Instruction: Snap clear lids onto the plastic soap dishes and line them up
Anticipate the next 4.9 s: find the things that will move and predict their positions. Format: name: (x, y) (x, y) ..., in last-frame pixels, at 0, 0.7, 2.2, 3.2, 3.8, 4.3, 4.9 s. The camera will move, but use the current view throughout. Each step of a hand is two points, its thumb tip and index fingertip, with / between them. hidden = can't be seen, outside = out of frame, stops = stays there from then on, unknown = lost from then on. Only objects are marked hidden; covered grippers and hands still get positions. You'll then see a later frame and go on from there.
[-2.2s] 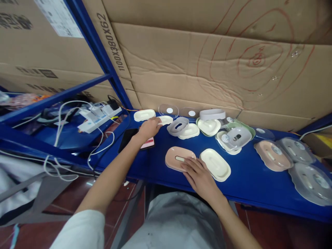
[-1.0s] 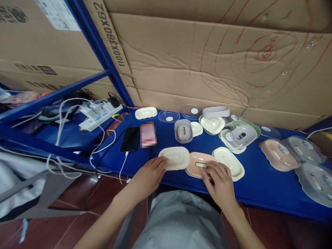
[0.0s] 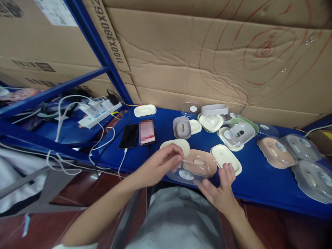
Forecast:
pink soap dish: (200, 163) (198, 162) (203, 151) (209, 146) stops
cream soap dish base: (175, 147) (175, 147) (171, 150) (172, 149) (171, 172) hidden hidden
clear lid with sticker: (185, 173) (198, 160) (204, 149) (210, 144) stops
gray slotted soap dish: (182, 127) (182, 127) (182, 127) (180, 168) (178, 161) (181, 161) (181, 161)
left hand: (179, 151)/(179, 153) (188, 173)/(192, 156) (170, 162)/(175, 157) (164, 160)/(169, 159) (170, 175)/(172, 163) (172, 172)/(176, 161) (186, 112)/(183, 101)
right hand: (202, 179)/(198, 178) (206, 175)/(205, 157) (206, 162)/(211, 148) (189, 180)/(185, 167) (184, 176)/(182, 164) (183, 177)/(180, 166) (184, 176)/(180, 166)

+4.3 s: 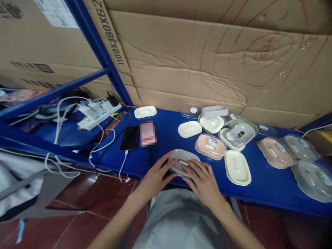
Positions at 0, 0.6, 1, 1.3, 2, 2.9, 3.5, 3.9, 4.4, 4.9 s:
pink soap dish: (210, 147) (210, 147) (210, 147) (210, 147) (210, 147) (210, 147) (210, 147) (207, 149) (248, 156) (261, 163)
clear lid with sticker: (211, 145) (211, 145) (211, 145) (211, 145) (211, 145) (211, 145) (211, 145) (208, 147) (251, 154) (263, 161)
gray slotted soap dish: (184, 162) (183, 162) (184, 163) (185, 163) (180, 166) (179, 164) (178, 166) (179, 161) (183, 163) (186, 163)
clear lid with sticker: (191, 109) (189, 109) (180, 118) (186, 152) (182, 162) (181, 162) (179, 163) (180, 158) (184, 160) (187, 161)
left hand: (174, 174)/(178, 162) (187, 113)/(183, 103) (170, 119)/(172, 118) (168, 152)/(175, 147) (166, 157)/(177, 148) (172, 175)/(173, 158) (174, 178)/(173, 160) (177, 173)/(177, 154) (183, 174)/(180, 156) (184, 178)/(182, 160)
right hand: (185, 178)/(182, 167) (187, 177)/(182, 167) (187, 178)/(189, 161) (193, 176)/(204, 156) (189, 178)/(187, 163) (188, 179)/(184, 163) (191, 181)/(187, 163) (209, 161)/(213, 146) (248, 171)/(262, 159) (250, 176)/(267, 163)

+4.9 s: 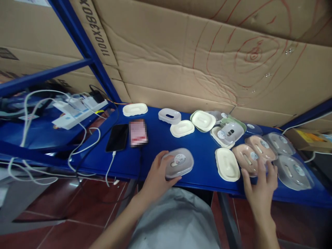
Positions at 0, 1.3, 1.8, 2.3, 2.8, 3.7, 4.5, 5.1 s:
gray slotted soap dish: (178, 163) (269, 152) stops
clear lid with sticker: (179, 160) (272, 149) stops
cream soap dish base: (227, 165) (185, 154) (187, 156) (190, 169) hidden hidden hidden hidden
gray slotted soap dish: (170, 116) (170, 116) (172, 116) (191, 156) (190, 159) (189, 160) (187, 162) (184, 160)
clear lid with sticker: (225, 136) (225, 136) (225, 136) (225, 136) (225, 136) (225, 136) (191, 155) (187, 157)
left hand: (177, 177)/(175, 159) (172, 165)/(181, 157) (167, 125)/(174, 117) (188, 166)/(192, 158) (183, 173)/(189, 163) (181, 172)/(187, 166) (180, 170)/(178, 150) (179, 170)/(180, 152)
right hand: (239, 172)/(254, 160) (200, 168)/(195, 156) (199, 168)/(197, 162) (200, 170)/(205, 152) (201, 169)/(198, 159) (206, 163)/(203, 153) (202, 171)/(199, 155) (193, 171)/(186, 157)

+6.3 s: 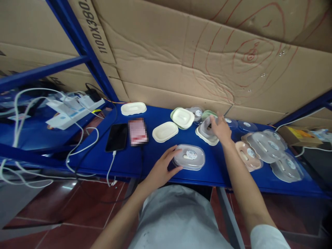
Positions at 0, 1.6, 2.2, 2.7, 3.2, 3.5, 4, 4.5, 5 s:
gray slotted soap dish: (264, 147) (264, 147) (264, 147) (264, 147) (264, 147) (265, 142) (259, 129) (277, 137) (269, 130)
clear lid with sticker: (266, 145) (266, 145) (266, 145) (266, 145) (266, 145) (267, 141) (260, 127) (278, 136) (271, 131)
gray slotted soap dish: (189, 158) (190, 158) (223, 129) (233, 128) (241, 127) (241, 127) (241, 127) (243, 126) (246, 125)
clear lid with sticker: (190, 155) (191, 155) (224, 126) (233, 125) (242, 125) (242, 125) (242, 125) (244, 124) (246, 123)
green slotted soap dish: (210, 115) (204, 117) stops
left hand: (180, 167)/(182, 151) (180, 168)/(182, 152) (181, 166)/(182, 150) (180, 166)/(183, 159) (180, 166)/(184, 160) (180, 165)/(183, 160) (180, 165)/(183, 161) (236, 136)/(244, 126) (247, 131)/(251, 128)
right hand: (213, 115)/(219, 113) (199, 124)/(197, 107) (223, 140)/(221, 120) unknown

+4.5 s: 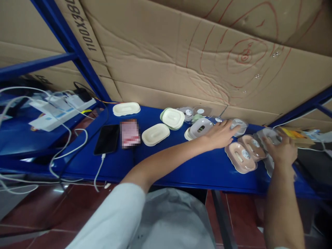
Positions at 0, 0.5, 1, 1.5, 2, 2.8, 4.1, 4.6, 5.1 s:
gray slotted soap dish: (271, 139) (263, 132) (262, 133) (262, 133) (261, 134) (260, 135) (250, 129) stops
clear lid with sticker: (272, 137) (265, 133) (264, 133) (263, 133) (263, 133) (261, 134) (251, 127) stops
cream soap dish base: (156, 134) (156, 134) (156, 134) (156, 134) (156, 134) (156, 134) (156, 131) (158, 136) (171, 148)
left hand: (230, 137)/(238, 127) (242, 132)/(246, 128) (243, 130)/(247, 130) (242, 130)/(246, 128) (239, 131)/(244, 128) (201, 153)/(205, 151) (167, 137)/(169, 129) (168, 141)/(170, 138) (168, 162)/(177, 150)
right hand: (264, 136)/(279, 133) (260, 136)/(274, 131) (259, 136)/(273, 131) (259, 137)/(271, 132) (258, 137)/(271, 133) (256, 137)/(268, 132) (246, 134)/(255, 126) unknown

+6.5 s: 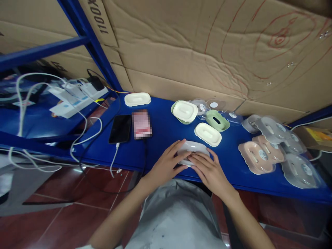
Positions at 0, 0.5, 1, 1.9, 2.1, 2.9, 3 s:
gray slotted soap dish: (192, 152) (192, 153) (190, 152) (191, 155) (191, 155) (160, 102) (162, 101)
clear lid with sticker: (200, 107) (200, 107) (202, 107) (192, 153) (193, 152) (160, 98) (163, 98)
left hand: (186, 166)/(192, 152) (185, 165)/(190, 155) (183, 163)/(186, 155) (185, 165)/(185, 144) (185, 166)/(185, 144) (159, 109)/(152, 95) (161, 110)/(155, 95)
right hand: (194, 167)/(187, 157) (213, 129)/(213, 120) (199, 113)/(205, 103) (201, 169)/(193, 159) (201, 168)/(192, 158) (202, 158)/(204, 143) (204, 157)/(206, 142)

